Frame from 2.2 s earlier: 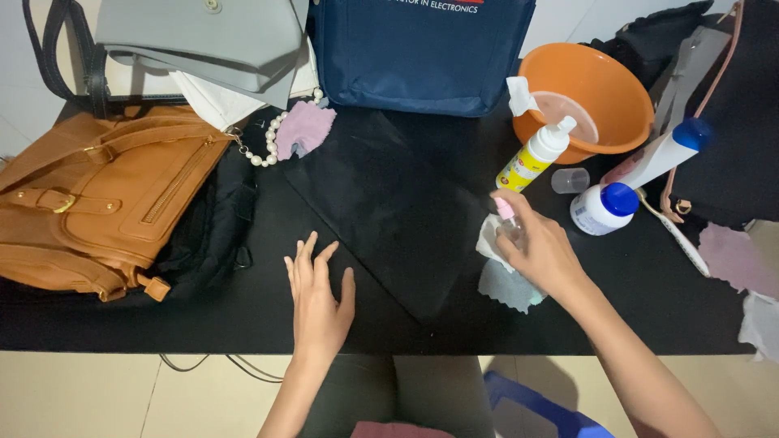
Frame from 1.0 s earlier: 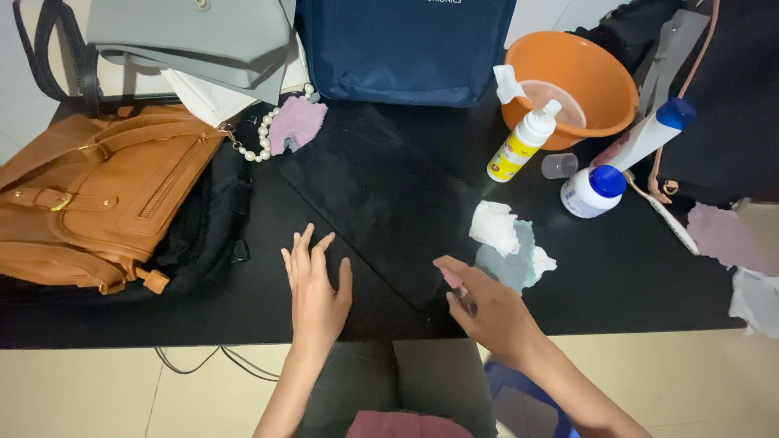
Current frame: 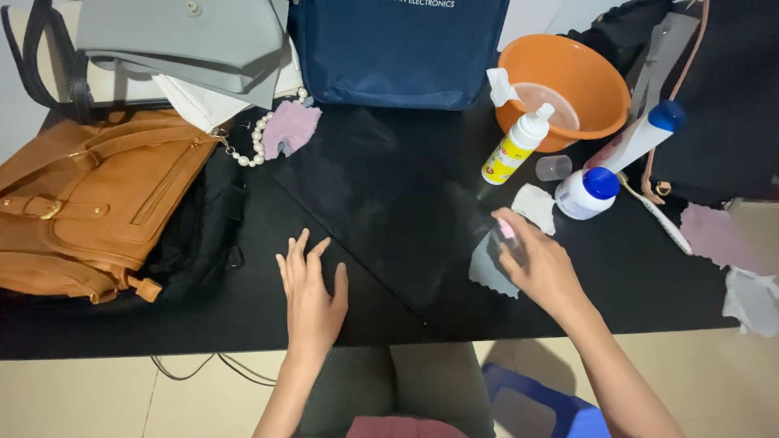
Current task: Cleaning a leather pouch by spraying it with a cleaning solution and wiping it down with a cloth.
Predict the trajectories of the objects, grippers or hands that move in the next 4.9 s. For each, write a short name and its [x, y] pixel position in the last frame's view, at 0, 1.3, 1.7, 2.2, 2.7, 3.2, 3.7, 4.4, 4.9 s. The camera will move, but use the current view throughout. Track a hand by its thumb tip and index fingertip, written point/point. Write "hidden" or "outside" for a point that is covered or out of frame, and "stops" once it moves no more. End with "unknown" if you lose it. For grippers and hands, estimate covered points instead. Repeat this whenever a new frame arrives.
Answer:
small clear spray bottle with pink nozzle: [511, 241] [415, 205] [410, 146] [359, 160] [450, 164] [451, 166] [454, 169] [448, 113] [448, 113]
left hand: [341, 267]/[330, 242] [337, 268]/[325, 241] [338, 269]/[325, 242] [337, 269]/[325, 242] [338, 268]/[327, 241] [337, 268]/[326, 241] [336, 262]/[328, 237] [337, 259]/[331, 234] [354, 271]/[352, 243]
right hand: [498, 252]/[490, 211] [408, 213]/[388, 172] [398, 160]/[386, 127] [358, 172]/[337, 140] [442, 177]/[427, 143] [440, 178]/[426, 143] [437, 173]/[428, 143] [428, 101]/[474, 56] [513, 205]/[505, 195]

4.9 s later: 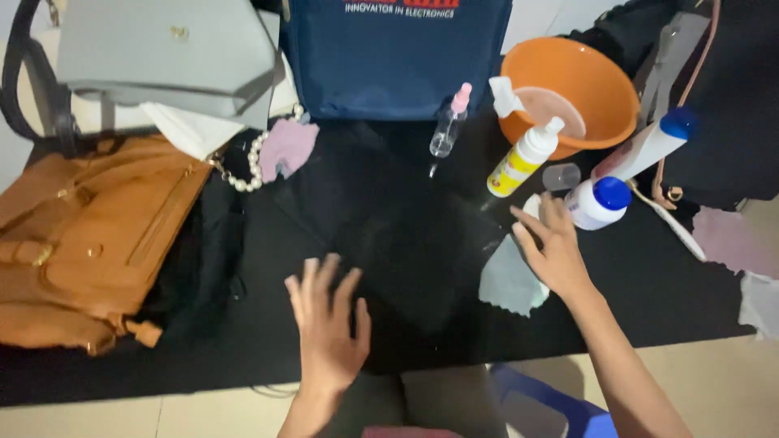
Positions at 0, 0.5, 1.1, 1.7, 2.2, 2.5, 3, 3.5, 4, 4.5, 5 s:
white wiping cloth: [531, 212] [423, 309] [455, 262] [429, 301] [414, 283] [468, 216] [406, 272] [366, 278] [385, 219] [401, 185] [416, 186]
left hand: [361, 305]/[358, 276] [438, 376]/[428, 341] [413, 372]/[427, 341] [413, 371]/[429, 341] [416, 370]/[428, 341] [415, 373]/[429, 340] [415, 374]/[428, 341] [414, 374]/[425, 344] [412, 375]/[427, 342] stops
right hand: [523, 225]/[513, 213] [440, 353]/[419, 318] [464, 305]/[443, 267] [451, 339]/[422, 307] [431, 323]/[412, 285] [457, 256]/[449, 221] [420, 304]/[396, 277] [383, 310]/[358, 282] [382, 262]/[370, 225] [387, 226]/[383, 189] [408, 222]/[399, 192]

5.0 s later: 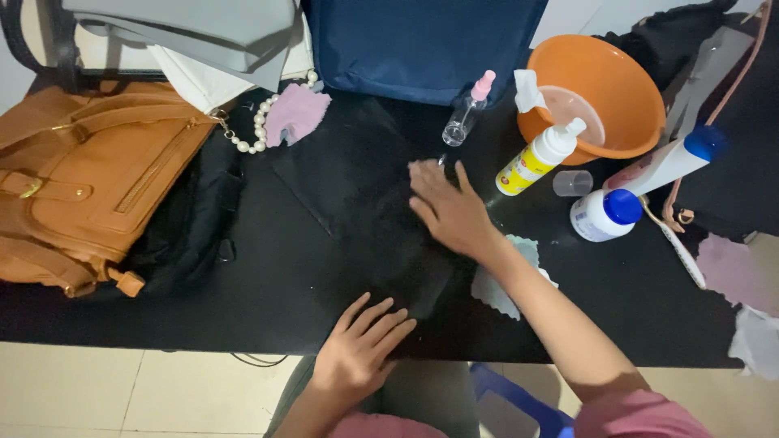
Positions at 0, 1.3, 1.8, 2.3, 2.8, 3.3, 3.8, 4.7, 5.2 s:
white wiping cloth: [424, 172] [384, 151] [423, 165] [412, 201] [448, 271] [420, 287] [388, 276] [436, 190] [421, 174]
right hand: [409, 206]/[405, 174] [364, 191]/[366, 155] [409, 201]/[402, 164] [413, 245]/[398, 212] [453, 320]/[441, 280] [430, 332]/[410, 288] [397, 315]/[374, 282] [427, 226]/[416, 196] [411, 208]/[400, 179]

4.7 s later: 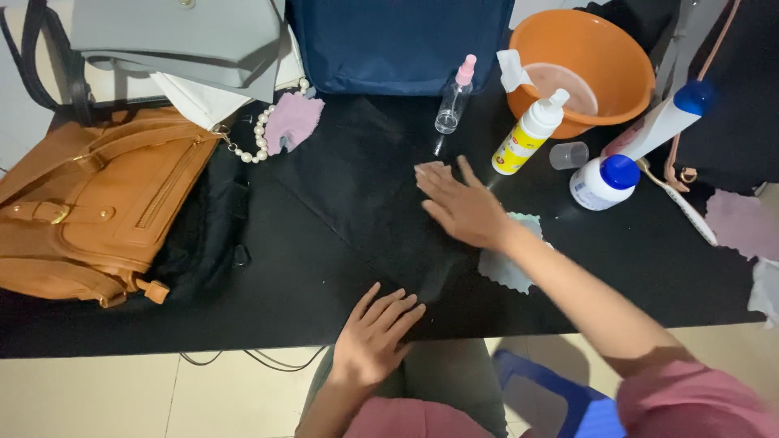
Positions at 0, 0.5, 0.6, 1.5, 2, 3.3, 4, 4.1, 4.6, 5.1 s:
white wiping cloth: [430, 173] [413, 159] [375, 160] [342, 161] [289, 170] [340, 159] [382, 131] [338, 153] [403, 145] [432, 170]
right hand: [425, 208]/[412, 181] [408, 192]/[394, 167] [367, 195]/[360, 169] [348, 186]/[336, 169] [288, 201]/[278, 176] [341, 184]/[327, 163] [368, 161]/[361, 140] [340, 189]/[337, 172] [388, 181]/[383, 154] [420, 211]/[410, 178]

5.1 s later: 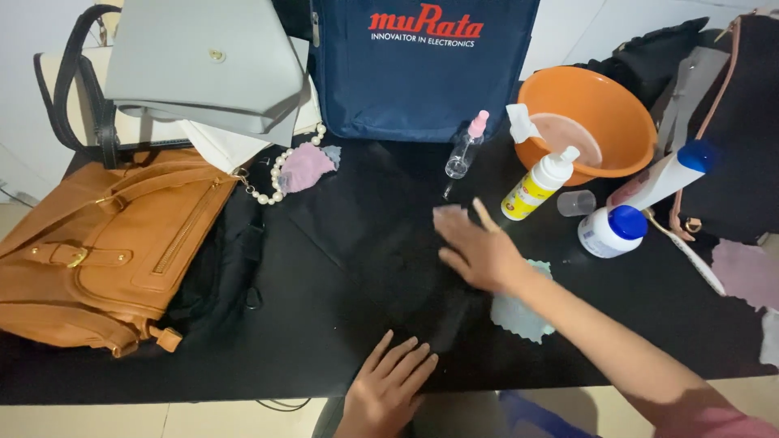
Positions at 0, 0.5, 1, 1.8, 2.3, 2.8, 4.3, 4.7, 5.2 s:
white wiping cloth: [449, 218] [454, 286] [464, 301] [446, 220] [427, 202] [382, 221] [296, 210] [353, 265] [446, 329]
right hand: [437, 258]/[428, 224] [462, 332]/[441, 295] [477, 340]/[457, 306] [425, 262]/[426, 226] [415, 235]/[408, 206] [380, 254]/[363, 227] [285, 241]/[278, 215] [360, 298]/[339, 276] [462, 370]/[430, 342]

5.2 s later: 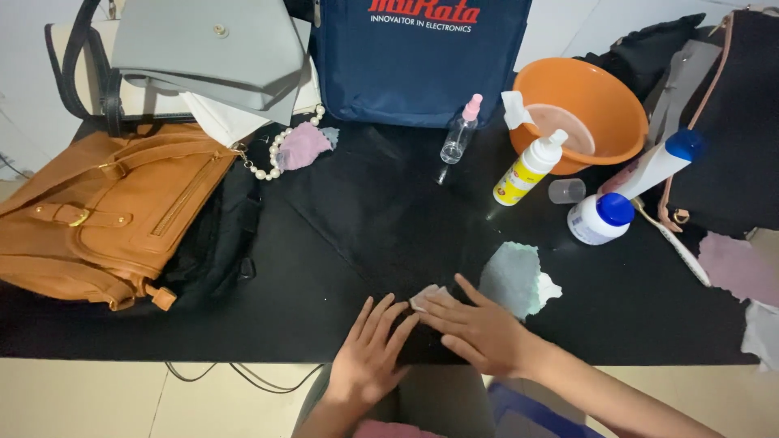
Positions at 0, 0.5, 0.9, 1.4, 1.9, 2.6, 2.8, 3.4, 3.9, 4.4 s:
white wiping cloth: [430, 299] [487, 221] [438, 263] [472, 202] [459, 210] [382, 227] [368, 245] [364, 179] [340, 167] [298, 188]
flat black leather pouch: [387, 227] [384, 214] [395, 210] [390, 210] [382, 226] [377, 222] stops
grey-green cloth with zigzag edges: [510, 279] [530, 223] [522, 231] stops
left hand: [413, 369]/[416, 318] [411, 371]/[420, 319] [433, 365]/[451, 311] [444, 368]/[456, 295] [407, 346]/[429, 328] [407, 343]/[424, 331] [406, 344]/[426, 333] [408, 341]/[423, 333] stops
right hand: [442, 337]/[414, 311] [480, 253]/[471, 226] [440, 297]/[424, 263] [459, 231]/[455, 203] [454, 245]/[442, 213] [386, 259]/[369, 237] [388, 256]/[354, 249] [358, 208]/[347, 190] [330, 197]/[323, 181] [290, 225]/[287, 201]

